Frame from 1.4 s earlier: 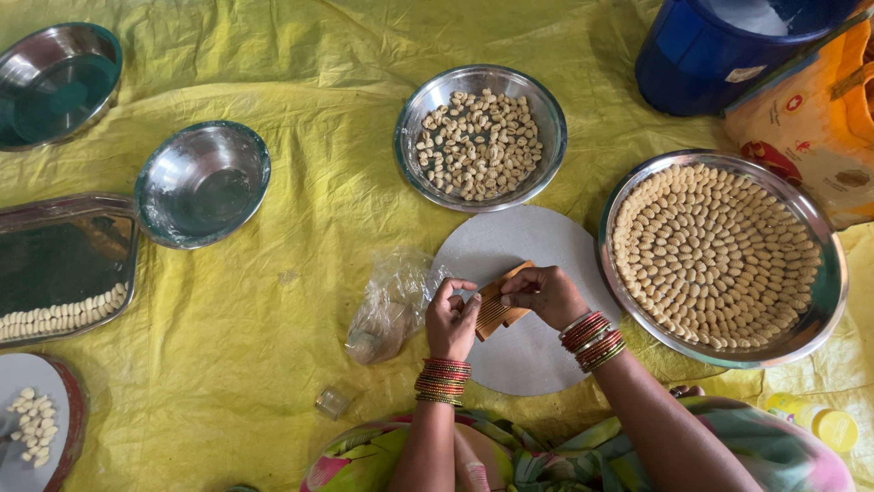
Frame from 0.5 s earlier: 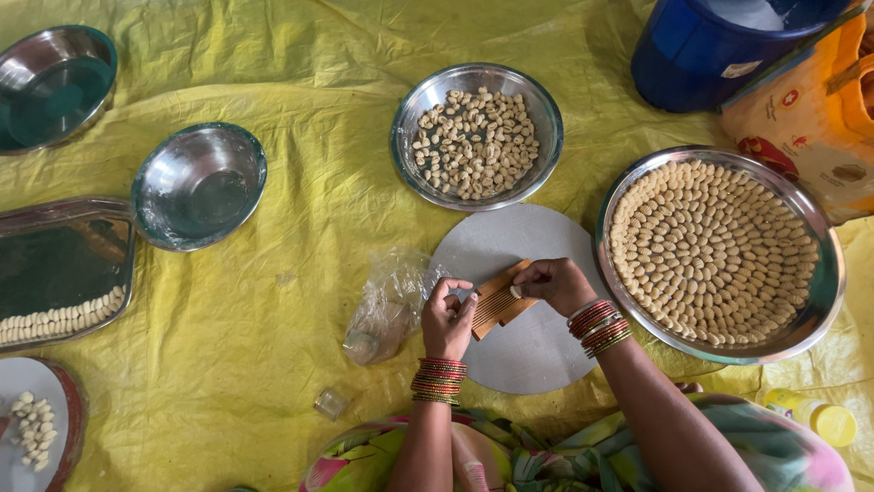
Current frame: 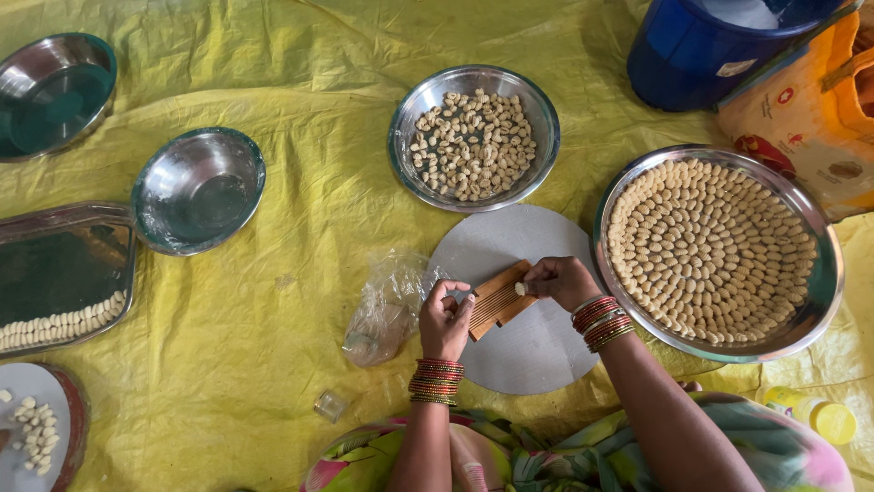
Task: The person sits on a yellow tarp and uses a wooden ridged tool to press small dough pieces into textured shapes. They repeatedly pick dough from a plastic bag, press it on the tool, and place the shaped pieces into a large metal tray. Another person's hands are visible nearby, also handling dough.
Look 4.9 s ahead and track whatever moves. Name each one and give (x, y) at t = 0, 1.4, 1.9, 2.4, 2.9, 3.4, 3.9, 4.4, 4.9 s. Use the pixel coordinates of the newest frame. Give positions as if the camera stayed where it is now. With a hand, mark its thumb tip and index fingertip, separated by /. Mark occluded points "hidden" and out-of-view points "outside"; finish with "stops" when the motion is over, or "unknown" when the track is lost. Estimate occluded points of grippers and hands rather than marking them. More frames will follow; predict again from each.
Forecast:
left hand: (471, 296)/(466, 290) (463, 309)/(455, 295) (458, 315)/(455, 302) (477, 288)/(502, 285) (492, 287)/(501, 278) (505, 296)/(506, 281) (488, 310)/(471, 272) (448, 275)/(466, 276) (450, 326)/(447, 297)
right hand: (529, 287)/(528, 283) (525, 305)/(526, 308) (526, 217)/(519, 203) (513, 339)/(505, 312) (505, 327)/(504, 319) (510, 313)/(509, 300) (541, 280)/(545, 264) (557, 265)/(543, 266) (554, 269)/(550, 266)

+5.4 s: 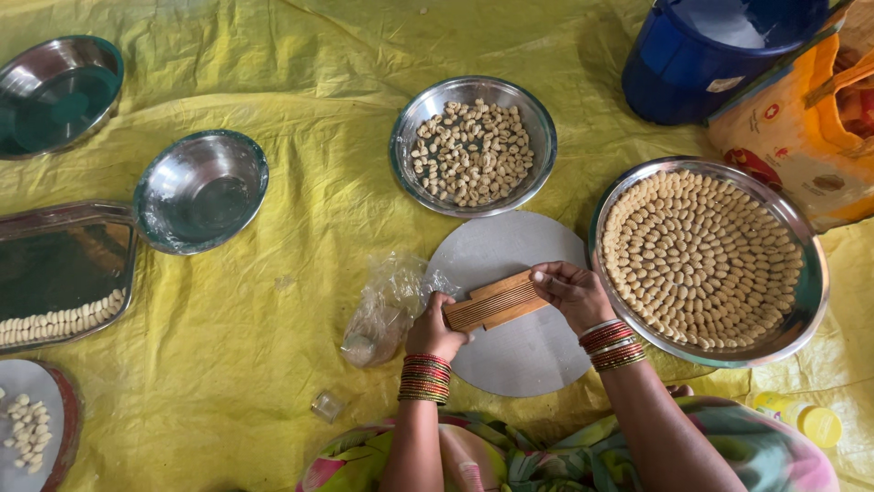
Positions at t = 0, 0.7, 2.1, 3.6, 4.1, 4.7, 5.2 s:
small dough piece: (538, 276) hidden (511, 302) (526, 297) hidden hidden hidden
left hand: (473, 337)/(449, 302) (475, 307)/(468, 312) (476, 307)/(469, 313) (474, 320)/(461, 318) (453, 312)/(402, 290) (477, 295)/(468, 274) (458, 286)/(471, 272)
right hand: (542, 276)/(538, 274) (530, 286)/(521, 283) (515, 304)/(514, 297) (527, 300)/(544, 294) (510, 323)/(503, 325) (499, 310)/(487, 285) (493, 331)/(480, 314)

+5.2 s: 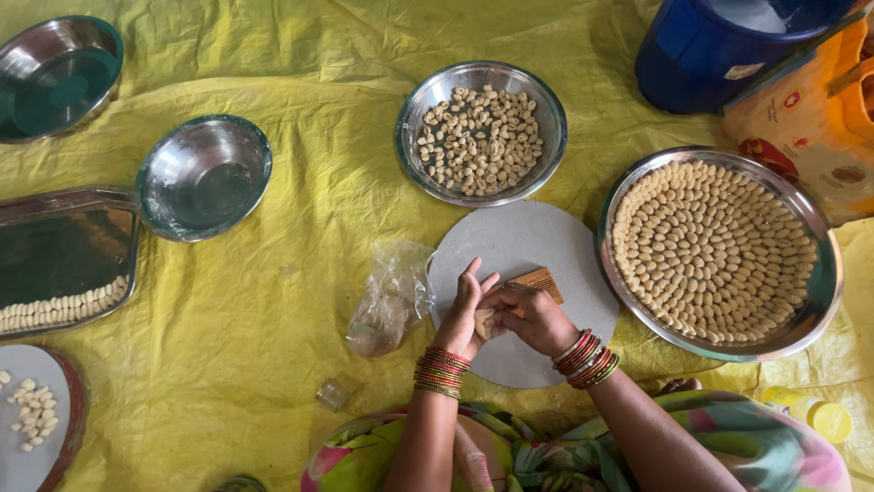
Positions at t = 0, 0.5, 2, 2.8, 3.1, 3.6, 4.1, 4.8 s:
small dough piece: hidden hidden (527, 279) (545, 267) (548, 271) (541, 279) (553, 267) hidden
lump of dough: (485, 323) (496, 311) hidden hidden hidden hidden (458, 306) hidden
left hand: (463, 277)/(475, 263) (486, 287)/(510, 283) (477, 296)/(486, 303) (478, 285)/(474, 283) (496, 293)/(477, 299) (476, 341)/(451, 303) (495, 317)/(465, 291) (484, 293)/(469, 315)
right hand: (496, 323)/(484, 306) (505, 306)/(497, 288) (532, 279)/(528, 272) (548, 268)/(547, 264) (558, 254)/(546, 265) (539, 278)/(540, 277) (551, 266)/(546, 273) (511, 300)/(506, 295)

